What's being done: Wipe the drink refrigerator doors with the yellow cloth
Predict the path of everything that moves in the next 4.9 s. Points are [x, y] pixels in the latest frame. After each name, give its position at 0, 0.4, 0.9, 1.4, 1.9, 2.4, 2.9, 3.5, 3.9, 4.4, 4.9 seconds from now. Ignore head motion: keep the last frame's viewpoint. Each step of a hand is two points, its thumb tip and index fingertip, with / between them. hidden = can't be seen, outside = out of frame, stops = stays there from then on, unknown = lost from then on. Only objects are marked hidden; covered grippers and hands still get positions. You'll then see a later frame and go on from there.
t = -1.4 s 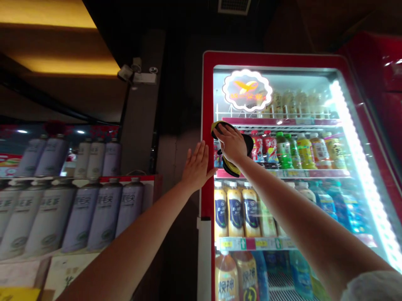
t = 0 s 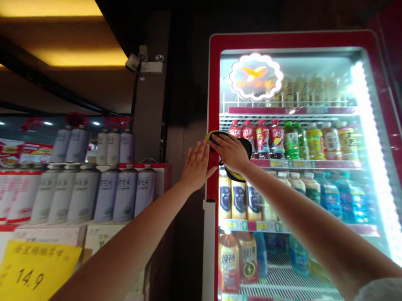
yellow and black cloth: [232, 154] [249, 152] [266, 153] [281, 149] [300, 147] [313, 147] [327, 146] [353, 158] [353, 147] [361, 153] [369, 154]
left hand: [215, 166]/[208, 144] [219, 166]/[213, 147] [235, 163]/[233, 143] [247, 163]/[247, 142] [258, 157]/[262, 137] [277, 159]/[278, 141] [285, 159]/[287, 140] [299, 162]/[307, 144] [310, 158]/[317, 141] [312, 159]/[320, 140] [317, 157]/[319, 140]
right hand: [217, 150]/[207, 141] [236, 146]/[231, 133] [254, 144]/[250, 131] [269, 140]/[266, 127] [290, 138]/[284, 125] [303, 139]/[296, 126] [316, 137]/[308, 124] [341, 147]/[333, 133] [343, 137]/[334, 124] [353, 145]/[343, 131] [361, 143]/[351, 130]

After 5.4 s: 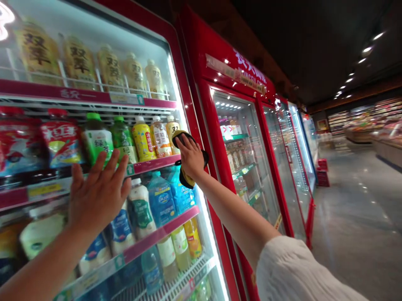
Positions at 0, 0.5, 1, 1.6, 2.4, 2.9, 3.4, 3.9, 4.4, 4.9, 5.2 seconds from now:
yellow and black cloth: [190, 159] [198, 153] [200, 158] [203, 171] [204, 166] [195, 176] [190, 179] [178, 186] [164, 193] [144, 196] [146, 213]
left hand: [131, 179]/[129, 152] [158, 172]/[155, 148] [163, 171]/[164, 149] [173, 179]/[172, 156] [169, 185]/[167, 162] [161, 197]/[156, 173] [153, 204]/[148, 180] [135, 220]/[130, 190] [110, 233]/[102, 202] [69, 254]/[56, 217] [55, 267]/[41, 228]
right hand: [182, 152]/[176, 140] [190, 149]/[183, 135] [192, 153]/[185, 141] [196, 165]/[188, 153] [195, 162]/[189, 150] [182, 172]/[175, 160] [174, 175]/[168, 162] [161, 185]/[155, 170] [144, 191]/[139, 175] [120, 194]/[113, 176] [122, 214]/[108, 203]

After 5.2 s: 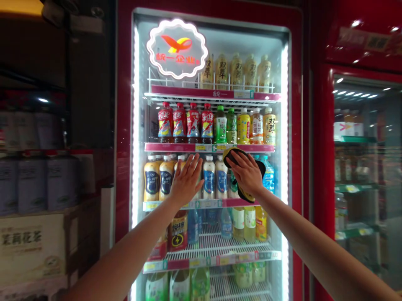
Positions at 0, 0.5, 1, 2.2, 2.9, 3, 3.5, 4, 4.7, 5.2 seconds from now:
yellow and black cloth: [244, 173] [232, 179] [216, 180] [190, 182] [158, 177] [154, 184] [149, 185] [144, 187] [148, 182] [160, 194]
left hand: [204, 179]/[203, 158] [195, 183]/[195, 163] [178, 186]/[177, 165] [146, 198]/[150, 178] [124, 205]/[113, 184] [124, 206]/[112, 186] [125, 219]/[112, 200] stops
right hand: [231, 168]/[224, 158] [220, 176]/[212, 169] [205, 175]/[198, 166] [180, 177]/[170, 166] [147, 174]/[135, 162] [143, 184]/[128, 176] [136, 186]/[119, 180] [131, 190]/[114, 187] [136, 183]/[120, 178] [150, 196]/[135, 186]

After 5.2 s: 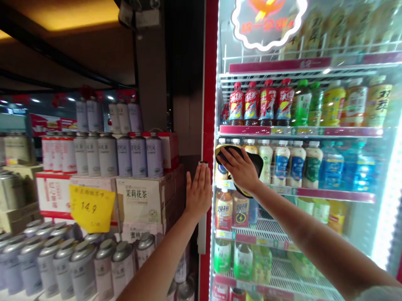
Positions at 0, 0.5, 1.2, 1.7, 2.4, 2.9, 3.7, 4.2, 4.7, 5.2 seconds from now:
yellow and black cloth: [240, 168] [259, 168] [277, 175] [294, 172] [329, 168] [346, 167] [357, 175] [386, 179] [401, 174] outside
left hand: [210, 185]/[208, 168] [219, 185]/[216, 167] [242, 181]/[246, 163] [257, 176]/[261, 158] [276, 176]/[285, 157] [295, 177]/[307, 158] [311, 181]/[326, 161] [328, 184]/[345, 165] [342, 184]/[363, 165] [347, 189]/[368, 168]
right hand: [229, 168]/[217, 158] [247, 164]/[239, 150] [266, 169]/[257, 154] [282, 165]/[275, 149] [315, 162]/[310, 145] [330, 160]/[323, 143] [340, 168]/[330, 153] [368, 171]/[358, 153] [384, 165]/[373, 148] [397, 186]/[392, 167]

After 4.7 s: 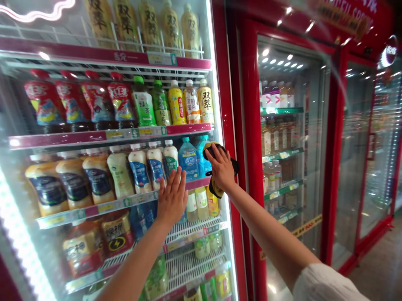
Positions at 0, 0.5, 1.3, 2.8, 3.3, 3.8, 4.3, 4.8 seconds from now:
yellow and black cloth: [220, 169] [232, 182] [224, 196] [173, 206] [170, 204] [156, 205] [144, 206] [143, 214]
left hand: [186, 190]/[185, 172] [192, 192]/[190, 174] [192, 199]/[188, 181] [147, 225]/[139, 203] [129, 237]/[116, 216] [118, 241]/[104, 219] [109, 247]/[97, 224] [89, 256]/[73, 232]
right hand: [214, 164]/[205, 151] [227, 177]/[221, 163] [216, 193]/[207, 184] [163, 207]/[153, 197] [158, 205]/[151, 193] [145, 206]/[137, 195] [132, 206]/[124, 195] [131, 214]/[126, 202]

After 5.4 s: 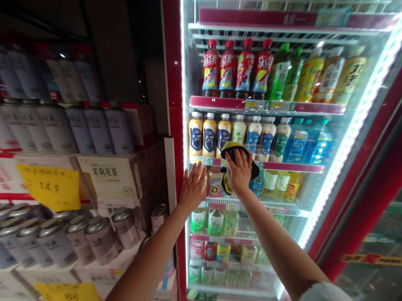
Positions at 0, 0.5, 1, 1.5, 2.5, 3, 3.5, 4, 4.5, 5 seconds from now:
yellow and black cloth: [239, 167] [225, 167] [210, 162] [198, 156] [198, 176] [207, 173] [229, 180] [248, 181] [267, 182] [286, 179]
left hand: [205, 185]/[206, 166] [196, 189]/[199, 171] [182, 191]/[182, 175] [179, 195]/[178, 179] [177, 198]/[174, 181] [185, 193]/[185, 177] [204, 191]/[205, 175] [222, 193]/[225, 176] [237, 193]/[241, 177] [254, 191]/[258, 173]
right hand: [228, 164]/[224, 154] [213, 166]/[209, 155] [199, 162]/[193, 150] [186, 156]/[179, 147] [185, 179]/[177, 172] [196, 173]/[189, 164] [219, 179]/[213, 170] [239, 180]/[234, 170] [257, 180]/[253, 171] [276, 176]/[273, 165]

